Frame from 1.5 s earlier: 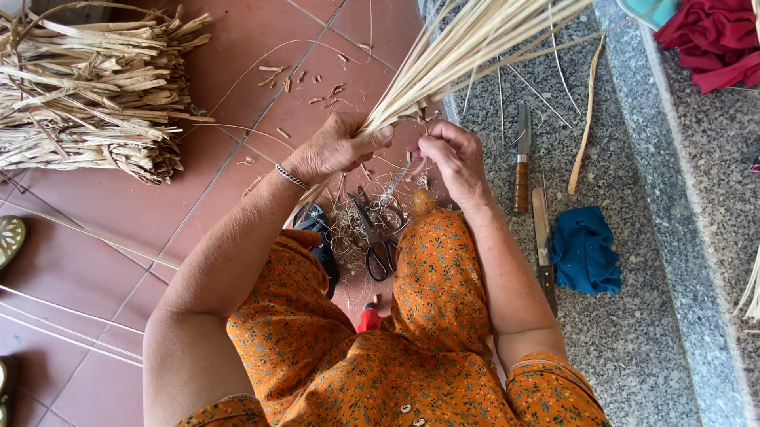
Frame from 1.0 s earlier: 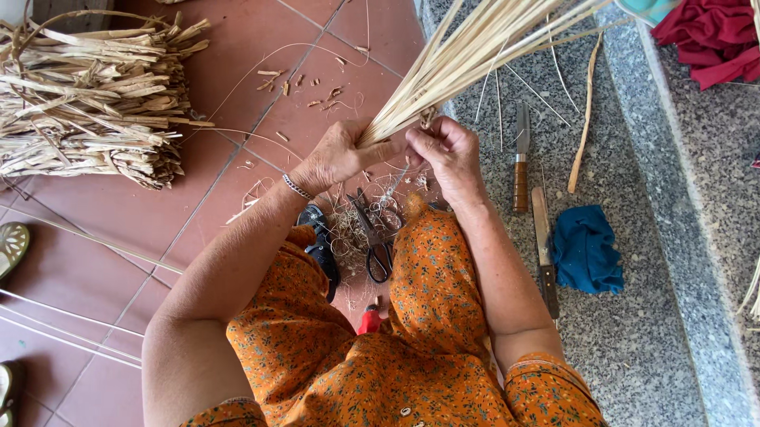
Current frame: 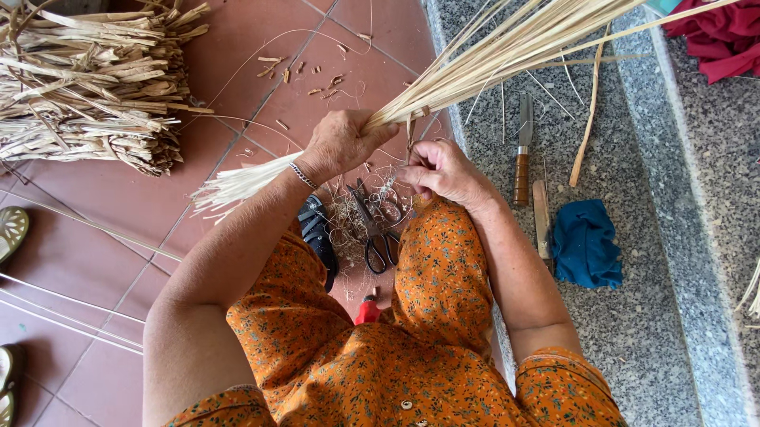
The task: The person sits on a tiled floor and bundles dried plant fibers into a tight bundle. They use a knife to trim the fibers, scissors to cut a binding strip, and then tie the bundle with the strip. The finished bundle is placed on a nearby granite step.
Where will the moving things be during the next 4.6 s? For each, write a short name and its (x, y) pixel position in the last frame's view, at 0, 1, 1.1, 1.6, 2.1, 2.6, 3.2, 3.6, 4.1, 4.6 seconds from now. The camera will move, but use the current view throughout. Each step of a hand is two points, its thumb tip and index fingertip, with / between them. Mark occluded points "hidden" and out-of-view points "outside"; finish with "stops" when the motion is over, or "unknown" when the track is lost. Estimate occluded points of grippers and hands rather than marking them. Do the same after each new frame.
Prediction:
bundle of pale plant fibers: (410, 104) (389, 77) (397, 83) (400, 94) (417, 112) (412, 107) (419, 112) (407, 99) (419, 113) (412, 109)
short brown binding strip: (411, 130) (404, 114) (406, 117) (407, 113) (425, 126) (419, 120) (425, 127) (414, 113) (424, 124) (425, 130)
left hand: (393, 131)/(377, 132) (387, 111)/(376, 126) (387, 115)/(375, 128) (386, 133)/(381, 132) (395, 135)/(392, 139) (389, 127)/(385, 149) (386, 115)/(383, 151) (390, 118)/(378, 148) (399, 128)/(381, 141) (390, 119)/(366, 143)
right hand: (402, 170)/(414, 175) (413, 163)/(407, 154) (413, 164)/(408, 159) (448, 121)/(440, 132) (435, 117)/(442, 97) (457, 116)/(459, 107) (441, 131)/(441, 131) (462, 129)/(477, 131) (432, 119)/(437, 129) (435, 159)/(439, 164)

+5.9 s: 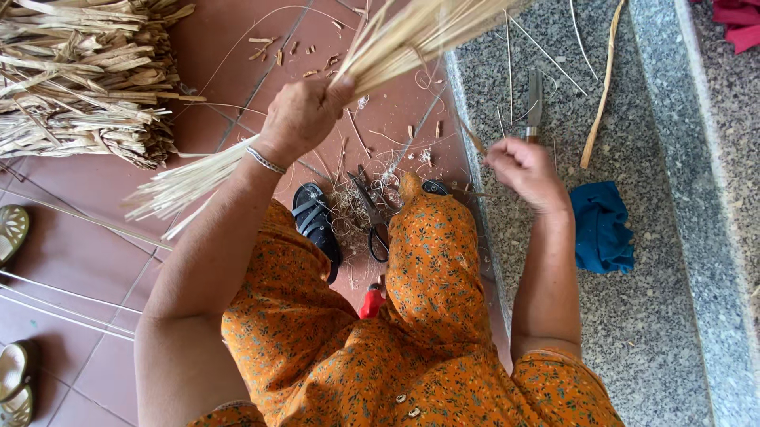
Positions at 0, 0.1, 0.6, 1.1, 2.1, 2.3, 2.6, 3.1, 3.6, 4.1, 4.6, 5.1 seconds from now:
bundle of pale plant fibers: (368, 66) (362, 63) (384, 91) (324, 72) (418, 117) (425, 117) (447, 115) (370, 73) (420, 116) (410, 111) (408, 122) (415, 132)
short brown binding strip: (473, 138) (507, 157) (487, 130) (607, 182) (452, 156) (448, 147) (444, 149) (451, 127) (402, 88) (373, 92) (387, 104) (397, 115)
left hand: (352, 81)/(337, 112) (344, 80)/(328, 107) (368, 106)/(337, 124) (315, 85)/(285, 108) (355, 120)/(350, 114) (363, 160)/(367, 101) (407, 173)/(420, 73) (383, 97)/(368, 89) (422, 149)/(419, 109) (413, 146)/(427, 105) (402, 146)/(408, 126) (413, 126)/(407, 140)
right hand: (503, 156)/(498, 159) (521, 163)/(519, 164) (468, 111)/(486, 87) (655, 146)/(660, 146) (484, 100)/(466, 81) (472, 89)/(464, 96) (452, 97)/(448, 106) (456, 104)/(455, 78) (441, 105)/(446, 88) (418, 130)/(418, 113) (402, 115)/(413, 119) (411, 98)/(427, 92)

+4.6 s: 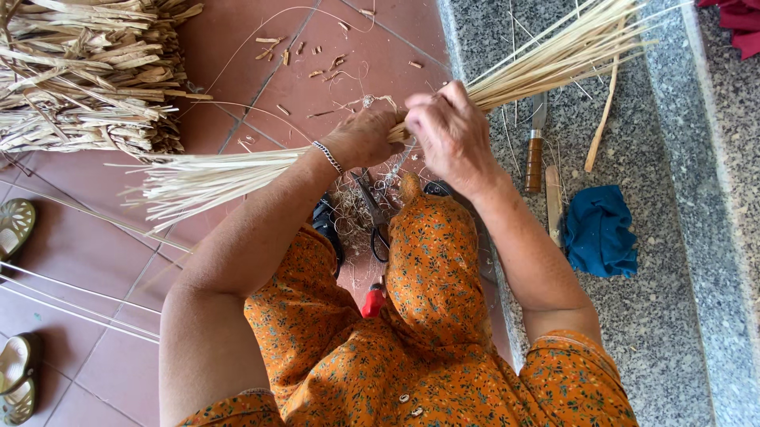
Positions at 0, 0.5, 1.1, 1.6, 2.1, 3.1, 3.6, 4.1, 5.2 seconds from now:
bundle of pale plant fibers: (410, 126) (417, 136) (422, 128) (405, 114) (403, 135) (427, 111) (437, 121) (442, 125) (425, 137)
short brown binding strip: (389, 107) (400, 119) (412, 121) (398, 125) (397, 115) (390, 78) (390, 78) (419, 117) (400, 134)
left hand: (404, 149)/(410, 129) (415, 130)/(409, 143) (406, 118)/(406, 152) (395, 96)/(384, 133) (391, 136)/(393, 133) (416, 98)/(413, 94) (417, 88)/(415, 103) (413, 124)/(428, 89) (397, 121)/(388, 129)
right hand: (405, 118)/(416, 123) (414, 102)/(429, 96) (417, 141)/(426, 111) (403, 156)/(404, 152) (414, 120)/(419, 127) (426, 110)/(423, 91) (427, 114)/(424, 111) (426, 123)/(422, 119) (408, 140)/(413, 127)

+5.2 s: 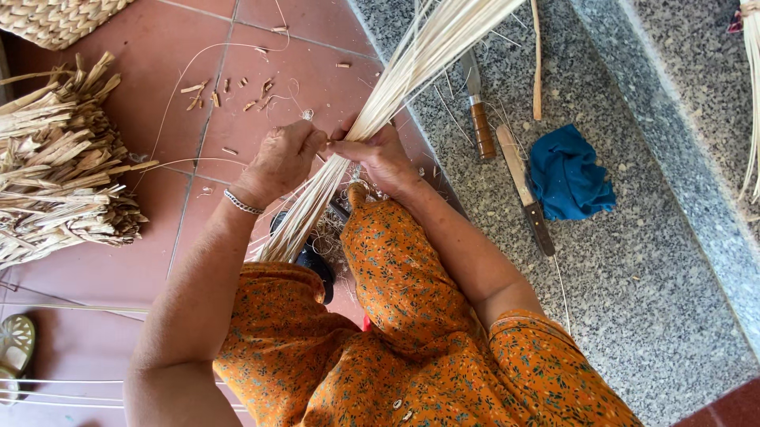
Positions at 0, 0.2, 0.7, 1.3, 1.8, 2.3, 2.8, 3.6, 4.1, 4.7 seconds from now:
bundle of pale plant fibers: (354, 140) (357, 140) (368, 134) (354, 138) (354, 137) (349, 135) (352, 132) (352, 135) (347, 137) (364, 95)
short brown binding strip: (329, 145) (331, 144) (342, 141) (340, 136) (348, 143) (342, 141) (343, 137) (341, 147) (336, 145) (364, 94)
left hand: (322, 134)/(318, 143) (329, 132)/(312, 141) (328, 151)/(324, 145) (329, 134)/(326, 128) (310, 155)/(318, 152) (329, 127)/(316, 121) (325, 146)/(335, 151) (320, 152)/(326, 148) (327, 145)/(320, 151) (361, 106)/(357, 110)
right hand: (339, 149)/(339, 135) (340, 143)/(342, 134) (352, 139)/(353, 132) (344, 137)/(345, 129) (365, 118)/(353, 122) (360, 115)/(345, 127) (357, 121)/(345, 125) (361, 119)/(346, 128) (349, 126)/(338, 124) (410, 97)/(386, 84)

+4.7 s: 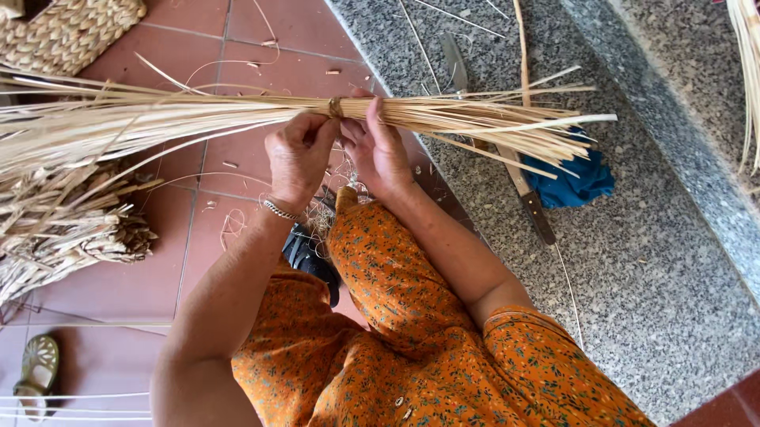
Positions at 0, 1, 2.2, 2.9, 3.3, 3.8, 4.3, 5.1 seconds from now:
bundle of pale plant fibers: (335, 109) (267, 107) (238, 98) (221, 103) (223, 95) (215, 95) (172, 98) (164, 105)
short brown binding strip: (335, 108) (269, 106) (239, 97) (222, 101) (223, 95) (217, 95) (173, 97) (166, 104)
knife with flat dark handle: (525, 192) (525, 161) (619, 227) (624, 220) stops
knife with round brown wooden handle: (462, 90) (462, 90) (462, 90) (451, 115) (627, 209) (649, 229) stops
blue cloth: (572, 176) (572, 176) (572, 176) (572, 176) (572, 176) (572, 176) (409, 137) (540, 164)
left hand: (333, 120)/(331, 125) (267, 137)/(239, 139) (223, 124)/(211, 114) (203, 138)/(188, 126) (203, 133)/(191, 120) (194, 136)/(182, 122) (169, 136)/(150, 129) (160, 145)/(143, 140)
right hand: (380, 103)/(356, 94) (528, 174)/(533, 172) (588, 237)/(601, 234) (472, 172)/(468, 167) (601, 256)/(612, 252) (541, 191)/(582, 167) (412, 156)/(422, 135) (487, 89)/(489, 81)

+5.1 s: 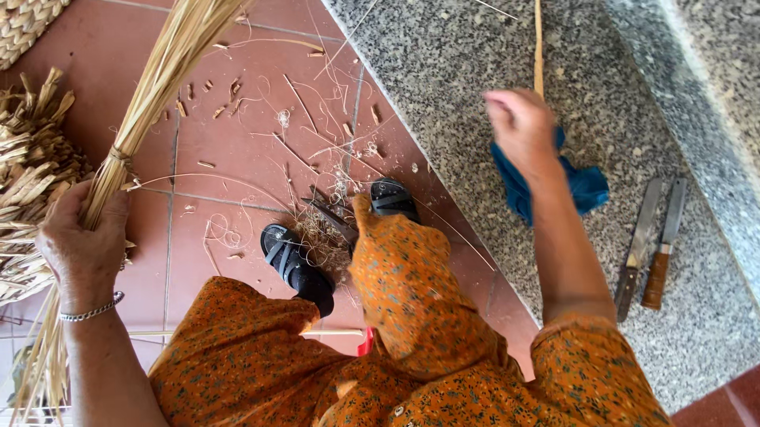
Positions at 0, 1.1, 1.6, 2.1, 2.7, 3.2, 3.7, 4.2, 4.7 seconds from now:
bundle of pale plant fibers: (119, 157) (141, 181) (138, 181) (89, 179) (124, 185) (98, 187) (151, 182) (270, 172) (524, 71)
short brown binding strip: (120, 155) (141, 181) (138, 180) (89, 178) (124, 183) (98, 185) (152, 181) (270, 172) (523, 70)
long flat tan fiber strip: (538, 45) (538, 45) (538, 45) (538, 45) (538, 45) (333, 164) (549, 89) (533, 71) hidden
thin white fiber scraps: (496, 9) (496, 9) outside (364, 139) hidden hidden hidden hidden hidden
few long thin pale strands: hidden hidden hidden hidden (537, 53) (400, 155) (573, 80) (627, 83) (717, 175)
left hand: (120, 204)/(101, 201) (138, 223)/(113, 215) (136, 225)/(113, 217) (103, 219)/(83, 214) (124, 226)/(100, 220) (107, 236)/(89, 222) (143, 231)/(125, 215) (246, 197)/(229, 179) (467, 90)/(475, 32)

